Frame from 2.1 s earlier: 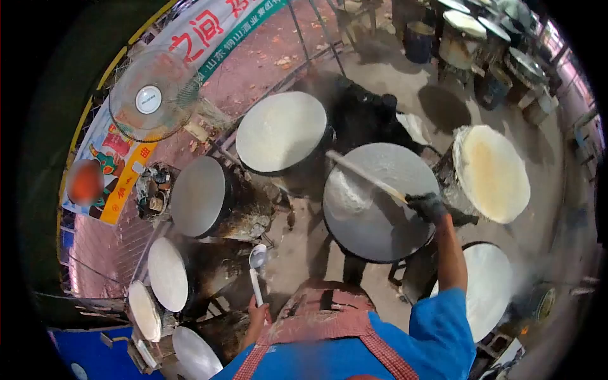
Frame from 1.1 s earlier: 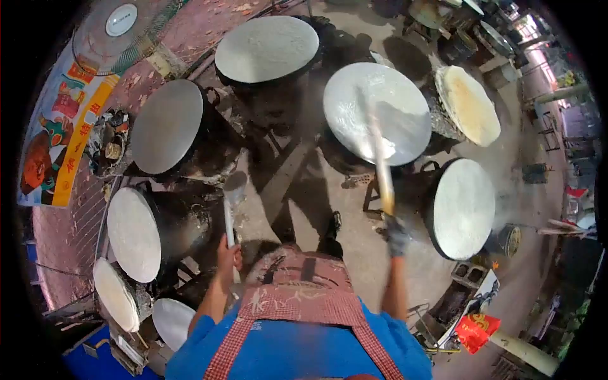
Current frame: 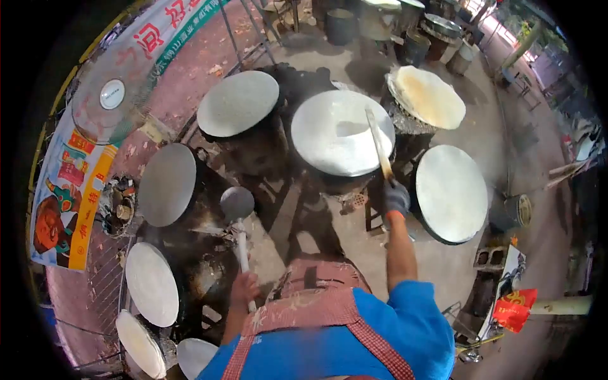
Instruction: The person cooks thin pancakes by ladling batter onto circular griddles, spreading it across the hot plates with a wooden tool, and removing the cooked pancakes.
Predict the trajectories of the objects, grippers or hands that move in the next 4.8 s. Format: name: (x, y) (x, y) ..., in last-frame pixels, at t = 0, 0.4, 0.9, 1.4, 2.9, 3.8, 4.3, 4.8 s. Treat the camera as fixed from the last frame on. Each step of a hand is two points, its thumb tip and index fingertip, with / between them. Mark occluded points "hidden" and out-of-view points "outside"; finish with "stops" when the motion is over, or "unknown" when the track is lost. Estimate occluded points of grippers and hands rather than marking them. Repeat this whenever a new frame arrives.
metal ladle with white handle: (241, 242) (265, 228) (268, 235) (247, 234) (228, 215) outside outside hidden
long flat wooden spreader: (379, 145) (385, 132) (391, 121) (348, 149) (264, 168) outside outside outside
left hand: (243, 272)/(248, 257) (266, 255)/(267, 260) (278, 259)/(276, 253) (251, 253)/(252, 249) (231, 227)/(239, 222) outside outside unknown
right hand: (388, 181)/(389, 183) (390, 173)/(391, 171) (392, 156)/(391, 153) (364, 186)/(365, 183) (296, 202)/(295, 197) outside outside/(283, 375) outside

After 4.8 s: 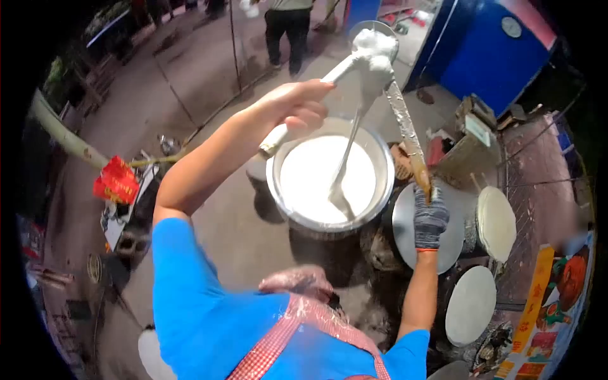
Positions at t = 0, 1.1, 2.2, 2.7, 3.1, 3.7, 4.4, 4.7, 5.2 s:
metal ladle with white handle: (337, 72) (417, 356) outside (453, 361) (447, 360) (431, 346) (421, 344) (426, 348) (420, 341)
long flat wooden spreader: (407, 131) (374, 378) outside outside outside outside (439, 379) outside (438, 372)
left hand: (327, 86)/(325, 94) (414, 350)/(412, 354) outside (436, 355)/(449, 353) (431, 358)/(445, 355) (409, 354)/(418, 343) (407, 355)/(405, 346) (413, 357)/(411, 353) (397, 354)/(409, 343)
right hand: (419, 191)/(431, 183) outside outside outside outside outside outside stops

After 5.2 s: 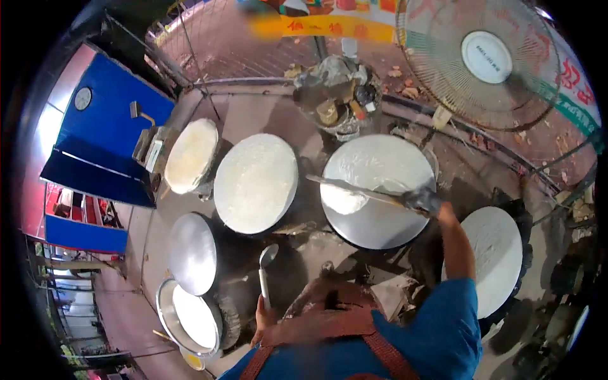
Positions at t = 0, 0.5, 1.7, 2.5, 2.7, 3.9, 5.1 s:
metal ladle with white handle: (263, 278) (254, 284) (227, 297) (273, 288) (277, 289) (276, 251) (233, 316)
long flat wooden spreader: (356, 189) (368, 213) (369, 236) (369, 226) (422, 198) (424, 216) (330, 260)
left hand: (273, 308)/(262, 294) (263, 313)/(253, 300) (226, 325)/(232, 311) (263, 313)/(269, 302) (270, 315)/(273, 303) (275, 268)/(268, 275) (236, 327)/(239, 322)
right hand: (435, 206)/(433, 204) (441, 212)/(440, 208) (352, 286)/(356, 285) (394, 270)/(401, 269) (417, 252)/(419, 252) (415, 272)/(417, 267) (341, 292)/(348, 283)

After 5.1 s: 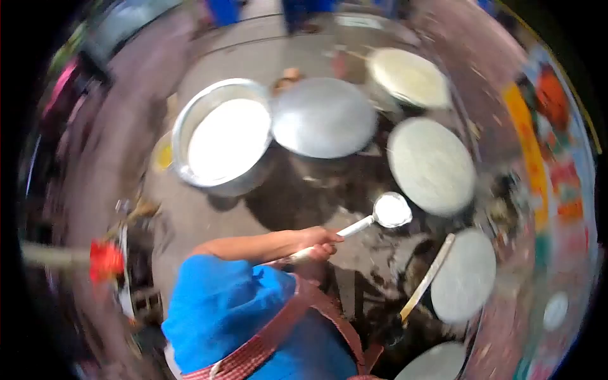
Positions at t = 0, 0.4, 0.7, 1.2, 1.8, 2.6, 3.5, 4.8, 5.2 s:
metal ladle with white handle: (351, 229) (208, 171) (204, 166) (152, 121) (103, 67) (234, 116) (297, 55) (238, 127) (224, 145)
long flat wooden spreader: (427, 278) (303, 142) (220, 151) (210, 132) (180, 40) (299, 167) (353, 120) (349, 107) (353, 100)
left hand: (340, 241)/(345, 239) (203, 188)/(212, 180) (204, 173)/(205, 174) (153, 123)/(150, 129) (101, 86)/(107, 78) (223, 120)/(224, 121) (287, 84)/(288, 64) (225, 158)/(225, 139) (220, 172)/(217, 157)
right hand: (406, 302)/(412, 302) (327, 188)/(336, 188) (235, 150)/(244, 148) (216, 151)/(228, 149) (204, 86)/(211, 81) (315, 216)/(328, 222) (341, 151)/(345, 153) (344, 136)/(341, 137) (354, 127)/(352, 130)

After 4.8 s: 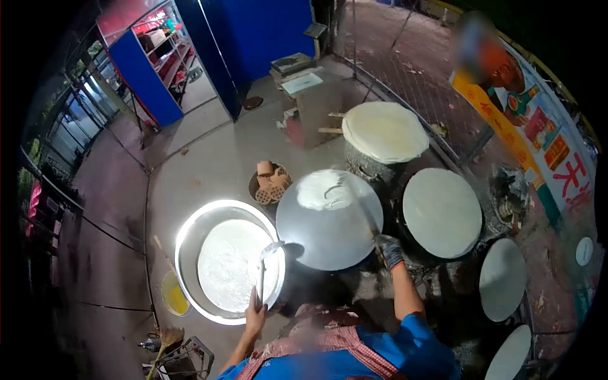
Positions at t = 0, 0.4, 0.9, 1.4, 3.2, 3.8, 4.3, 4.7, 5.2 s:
metal ladle with white handle: (261, 273) (254, 294) (253, 301) (250, 308) (228, 342) (233, 356) (252, 341) (269, 328) (267, 330)
long flat wooden spreader: (362, 207) (362, 197) (319, 214) (323, 229) (305, 269) (346, 259) (319, 267) (334, 258) (333, 224)
left hand: (265, 309)/(254, 289) (268, 322)/(254, 308) (270, 329)/(255, 317) (269, 332)/(253, 322) (241, 362)/(229, 349) (243, 377)/(240, 369) (255, 364)/(255, 353) (272, 348)/(271, 343) (271, 353)/(271, 349)
right hand: (370, 240)/(367, 241) (374, 225)/(374, 230) (360, 232)/(361, 234) (369, 230)/(366, 232) (323, 306)/(330, 298) (352, 293)/(356, 287) (354, 291)/(361, 280) (368, 287)/(369, 285) (366, 253)/(374, 246)

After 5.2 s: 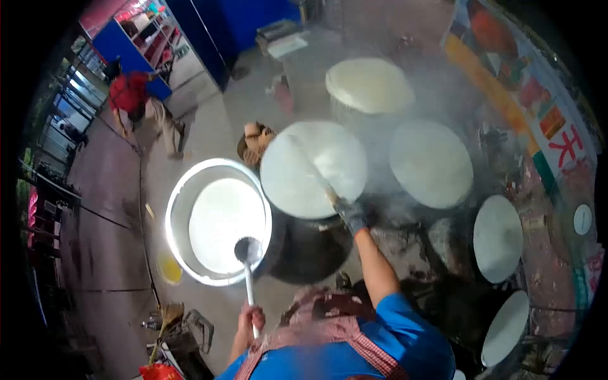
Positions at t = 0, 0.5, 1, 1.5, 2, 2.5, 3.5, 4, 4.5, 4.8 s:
metal ladle with white handle: (249, 282) (230, 281) (258, 217) (269, 237) (277, 259) (294, 278) (382, 276) (386, 272) (389, 272) (393, 270)
long flat wooden spreader: (314, 171) (366, 177) (339, 181) (315, 198) (337, 207) (335, 222) (476, 244) (462, 245) (473, 242) (461, 240)
left hand: (253, 308)/(253, 304) (234, 297)/(232, 308) (259, 227)/(256, 238) (272, 247)/(271, 259) (268, 275)/(281, 269) (289, 295)/(299, 292) (372, 288)/(385, 286) (377, 285)/(390, 281) (382, 285)/(393, 280) (387, 283)/(397, 278)
right hand: (350, 200)/(358, 194) (364, 203)/(367, 203) (376, 215)/(377, 207) (350, 255)/(352, 242) (357, 248)/(365, 239) (381, 264)/(380, 259) (483, 287)/(486, 287) (484, 289)/(489, 281) (490, 281)/(493, 272) (485, 280)/(488, 269)

